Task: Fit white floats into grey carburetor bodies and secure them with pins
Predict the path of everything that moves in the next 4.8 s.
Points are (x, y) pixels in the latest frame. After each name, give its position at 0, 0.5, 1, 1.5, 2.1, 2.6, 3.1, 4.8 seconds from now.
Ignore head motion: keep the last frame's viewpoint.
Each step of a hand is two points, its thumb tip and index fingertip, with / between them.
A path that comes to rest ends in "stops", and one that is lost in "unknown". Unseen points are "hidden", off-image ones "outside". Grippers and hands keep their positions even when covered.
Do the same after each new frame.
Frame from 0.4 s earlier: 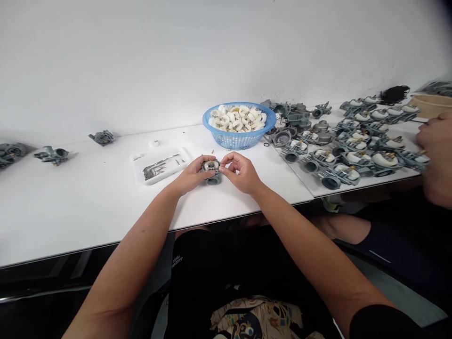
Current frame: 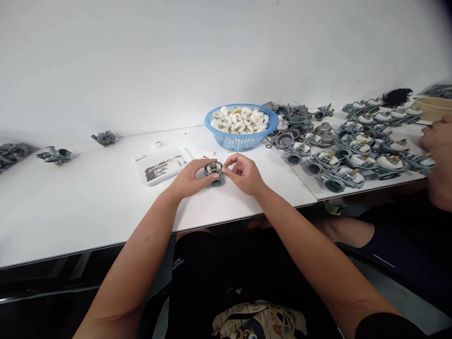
left hand: (219, 175)/(218, 162) (218, 173)/(215, 166) (218, 176)/(217, 164) (218, 176)/(219, 164) (217, 178)/(217, 167) (215, 179)/(216, 167) (212, 181)/(214, 168) unknown
right hand: (222, 170)/(226, 168) (221, 171)/(226, 169) (220, 173)/(226, 169) (219, 174)/(227, 170) (218, 177)/(228, 174) stops

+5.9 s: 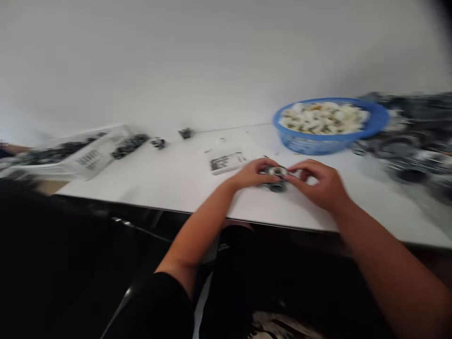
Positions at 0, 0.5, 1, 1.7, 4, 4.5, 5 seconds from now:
right hand: (286, 178)/(291, 173) (290, 174)/(291, 177) (288, 177)/(289, 178) (290, 177)/(289, 177) (272, 201)/(278, 171) (272, 199)/(278, 173) (274, 197)/(278, 171)

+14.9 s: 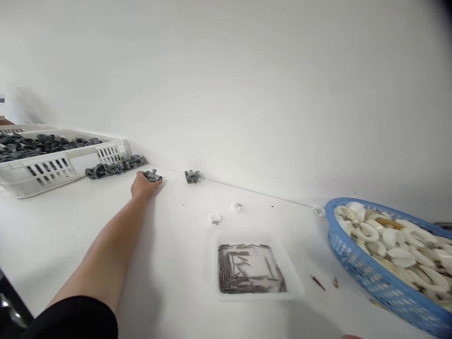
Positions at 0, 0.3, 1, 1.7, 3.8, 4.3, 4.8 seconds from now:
grey carburetor body: (151, 176) (158, 185) (223, 309) outside outside outside outside
left hand: (163, 180)/(148, 175) (165, 192)/(153, 179) (227, 324)/(204, 331) outside/(378, 332) outside outside/(386, 338) outside/(364, 326)

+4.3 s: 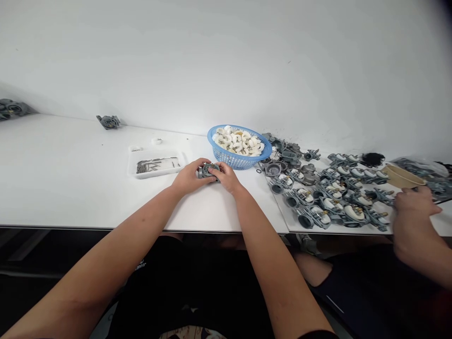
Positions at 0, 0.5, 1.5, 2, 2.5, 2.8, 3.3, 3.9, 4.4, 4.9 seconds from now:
white plastic float: hidden hidden hidden hidden hidden hidden (219, 150) (215, 161) (212, 157) (212, 159)
left hand: (216, 178)/(210, 165) (212, 183)/(205, 164) (126, 118)/(124, 118) (129, 142)/(126, 138) (120, 134)/(124, 140) (106, 130)/(119, 137) (95, 125)/(115, 133) (170, 158)/(168, 159) (214, 167)/(213, 156) (208, 178)/(211, 155)
right hand: (209, 169)/(212, 170) (215, 170)/(213, 165) (217, 165)/(217, 159) (226, 156)/(224, 157) (229, 150)/(235, 150) (231, 153)/(234, 153) (218, 145)/(219, 143) (218, 155)/(210, 156) (219, 155)/(214, 156) (210, 163)/(216, 165)

